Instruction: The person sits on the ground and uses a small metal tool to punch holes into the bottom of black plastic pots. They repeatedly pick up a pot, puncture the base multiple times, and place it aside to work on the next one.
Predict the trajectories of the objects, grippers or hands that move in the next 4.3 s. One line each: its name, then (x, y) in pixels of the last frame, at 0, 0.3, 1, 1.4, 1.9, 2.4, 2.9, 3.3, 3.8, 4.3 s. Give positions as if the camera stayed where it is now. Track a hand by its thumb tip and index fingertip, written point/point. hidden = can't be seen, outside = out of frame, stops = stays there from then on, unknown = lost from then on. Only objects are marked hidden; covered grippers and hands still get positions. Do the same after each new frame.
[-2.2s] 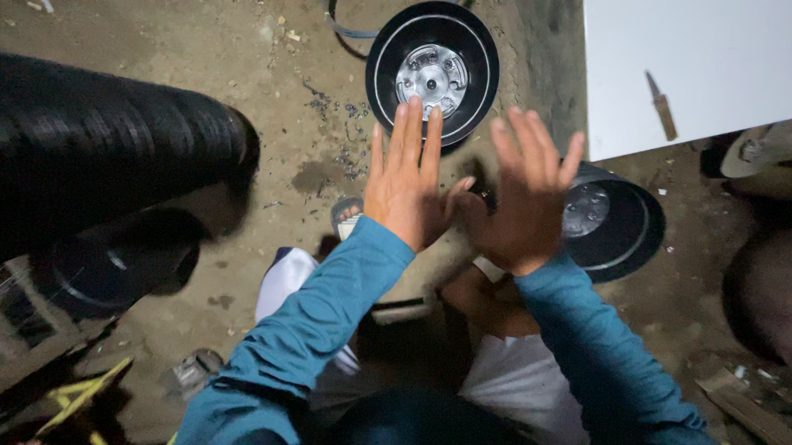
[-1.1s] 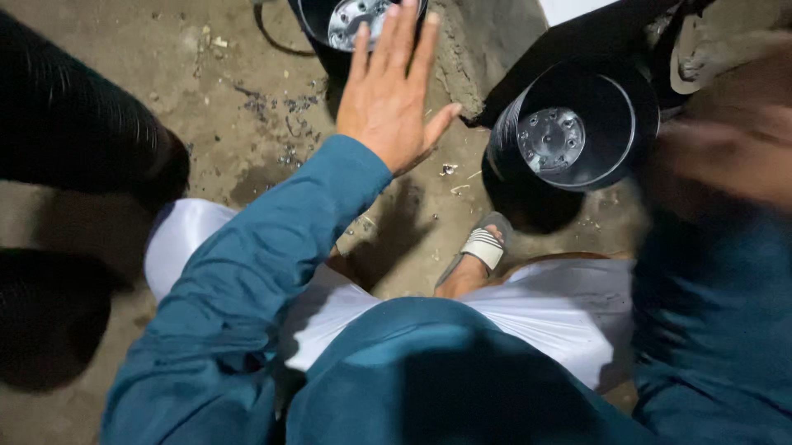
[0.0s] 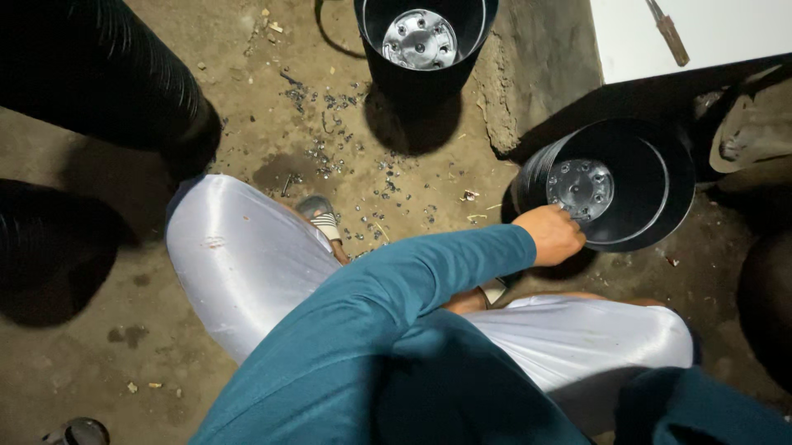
small knife with wooden handle: (667, 30) (667, 30) (666, 63) (634, 86) (583, 124) (513, 177) (492, 220) (486, 241) (487, 239) (479, 238)
black plastic pot: (613, 185) (610, 184) (611, 186) (635, 179) (424, 164) (395, 246) (398, 244) stops
left hand: (567, 246)/(564, 240) (566, 244)/(558, 243) (569, 255)/(574, 250) (564, 244)/(582, 236) (367, 99)/(353, 125) (376, 177)/(375, 194) (377, 177)/(362, 196) (369, 175)/(350, 188) (375, 174)/(355, 187) (382, 179)/(357, 190)
right hand: (644, 123)/(665, 101) (650, 92)/(667, 74) (660, 79)/(672, 72) (718, 59)/(722, 46) (723, 33)/(715, 27) (518, 189)/(510, 168) (490, 231)/(485, 210) (488, 247)/(483, 243) (493, 247)/(482, 243) (502, 262)/(477, 233)

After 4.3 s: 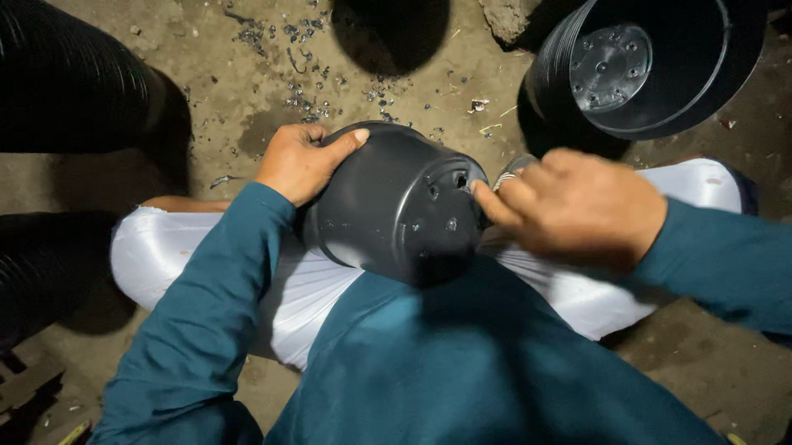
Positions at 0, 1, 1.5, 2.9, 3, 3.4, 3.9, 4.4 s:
small knife with wooden handle: (475, 189) (521, 147) (489, 165) (466, 219) (460, 229) (480, 204) (459, 197) (457, 216)
left hand: (360, 137)/(341, 153) (341, 126)/(341, 154) (347, 125)/(347, 152) (358, 130)/(331, 144) (353, 136)/(338, 156) (351, 136)/(337, 161) (347, 134)/(336, 158) (357, 134)/(343, 158)
right hand: (512, 206)/(476, 179) (533, 157)/(521, 138) (550, 168)/(498, 149) (470, 217)/(461, 225) (466, 226)/(457, 250) (470, 230)/(466, 217) (454, 219)/(457, 203) (462, 225)/(452, 210)

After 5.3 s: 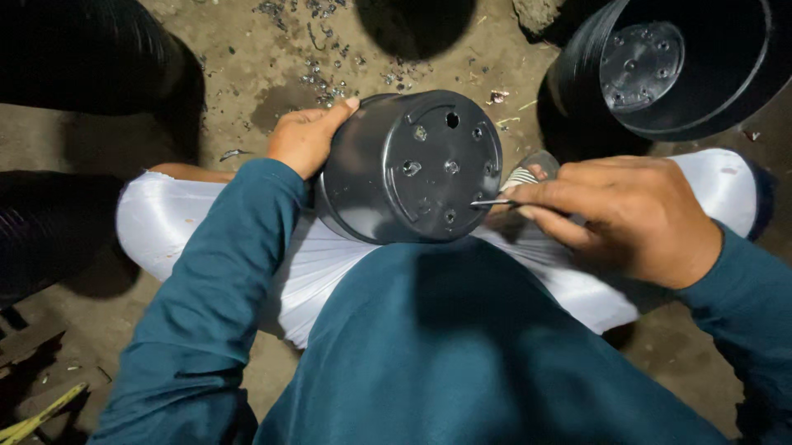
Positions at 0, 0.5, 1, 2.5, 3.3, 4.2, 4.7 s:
small knife with wooden handle: (510, 203) (475, 213) (466, 185) outside outside (791, 47) (557, 138)
black plastic pot: (408, 168) (413, 169) (409, 175) outside stops
black plastic pot: (691, 56) (691, 56) (691, 56) (691, 56) (701, 76) (461, 167) (427, 182)
left hand: (351, 105)/(352, 128) (363, 104)/(358, 137) (370, 109)/(361, 133) (623, 144)/(666, 101) (635, 146)/(637, 144) (442, 65)/(430, 78) (408, 97)/(409, 109)
right hand: (538, 217)/(523, 191) (504, 225)/(483, 207) (453, 206)/(446, 179) outside outside outside (568, 149)/(559, 123)

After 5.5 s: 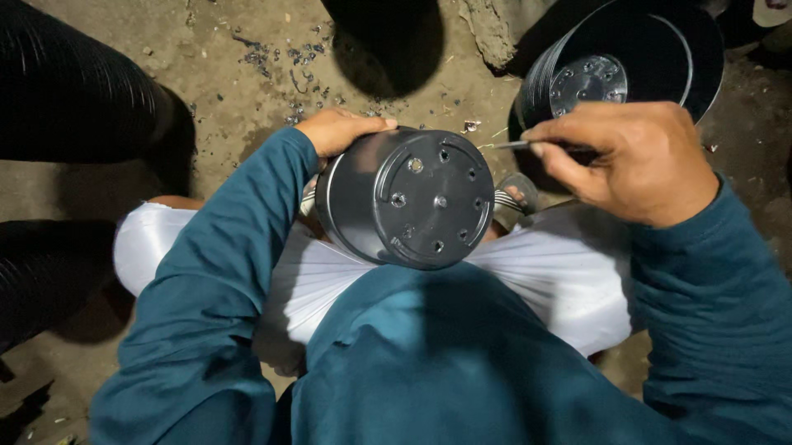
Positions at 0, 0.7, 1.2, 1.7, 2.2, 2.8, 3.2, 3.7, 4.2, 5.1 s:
small knife with wooden handle: (530, 146) (686, 53) outside outside (729, 77) (577, 122) (511, 169) (469, 201) (479, 222) (440, 224)
black plastic pot: (406, 198) (353, 6) outside stops
black plastic pot: (634, 67) (634, 67) (634, 67) (658, 88) (715, 54) (433, 200) (425, 201) (423, 206) (423, 207) (358, 111)
left hand: (390, 122)/(381, 140) outside (510, 78)/(518, 50) (578, 163)/(569, 155) (635, 139)/(638, 125) (408, 112)/(407, 132) (408, 123)/(398, 144) (421, 132)/(390, 147) (411, 138)/(372, 153) (272, 119)/(268, 126)
right hand: (536, 148)/(532, 130) (702, 70)/(690, 51) outside outside outside (595, 139)/(591, 110) (518, 181)/(515, 160) (499, 216)/(464, 191) (488, 227)/(484, 219) (445, 215)/(432, 240)

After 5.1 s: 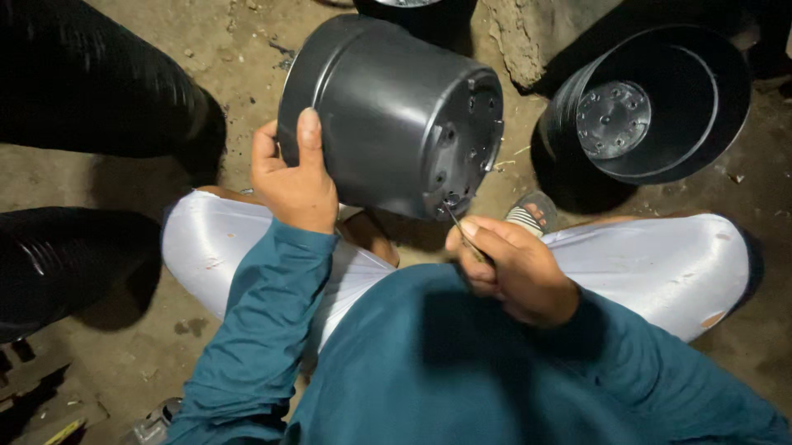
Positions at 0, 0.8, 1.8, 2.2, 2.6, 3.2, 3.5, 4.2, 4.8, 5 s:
small knife with wooden handle: (465, 235) (568, 185) (584, 186) (583, 192) (586, 198) (701, 173) (619, 184) (541, 180) (527, 226) (513, 235)
black plastic pot: (394, 117) (402, 126) outside outside stops
black plastic pot: (658, 106) (658, 106) (658, 106) (658, 106) (692, 102) (544, 90) (481, 153) (462, 195) (466, 193) (458, 184)
left hand: (311, 119)/(304, 125) (287, 119)/(312, 130) outside (601, 167)/(607, 155) (625, 163)/(626, 157) (516, 13)/(487, 28) (438, 64)/(441, 89) (462, 122)/(438, 134) (446, 122)/(407, 132) (427, 123)/(390, 141)
right hand: (471, 226)/(455, 250) (537, 188)/(545, 202) (559, 188)/(558, 182) (558, 190)/(559, 182) (561, 198)/(566, 185) (702, 189)/(703, 164) (627, 196)/(634, 170) (578, 210)/(551, 177) (536, 227)/(515, 245) (528, 234)/(507, 255)

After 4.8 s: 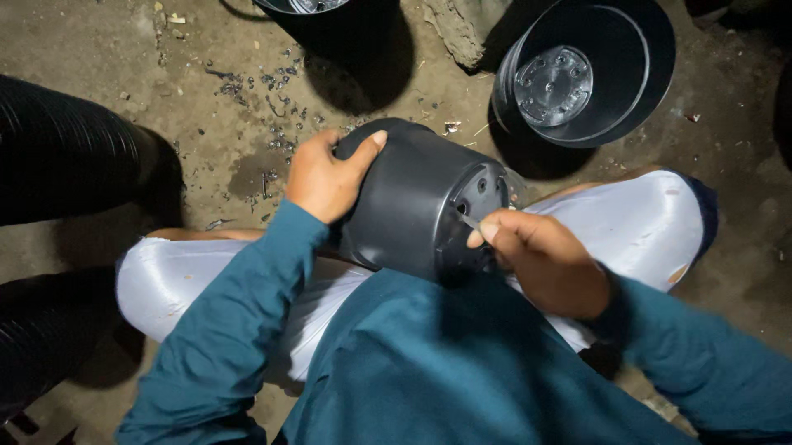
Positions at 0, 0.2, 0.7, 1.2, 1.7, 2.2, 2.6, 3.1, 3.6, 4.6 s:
small knife with wooden handle: (479, 229) (467, 240) (468, 211) (523, 178) (446, 227) (459, 233) (468, 238) (447, 245) (454, 204) (512, 189)
black plastic pot: (421, 200) (410, 194) (410, 201) (409, 201) (409, 198) (412, 203) (404, 196) (372, 167) (369, 156) (385, 167)
left hand: (380, 139)/(347, 155) (361, 146)/(331, 169) (362, 154)/(339, 179) (344, 155)/(347, 170) (347, 149)/(350, 169) (360, 154)/(355, 176) (352, 160)/(341, 178) (300, 167)/(298, 170) (296, 170)/(291, 169) (281, 170)/(302, 181)
right hand: (487, 229)/(472, 249) (481, 237)/(466, 262) (454, 224)/(461, 213) (528, 189)/(531, 174) (472, 259)/(446, 221) (468, 245)/(436, 219) (473, 244)/(470, 238) (462, 241)/(447, 260) (441, 220)/(442, 219) (495, 199)/(494, 203)

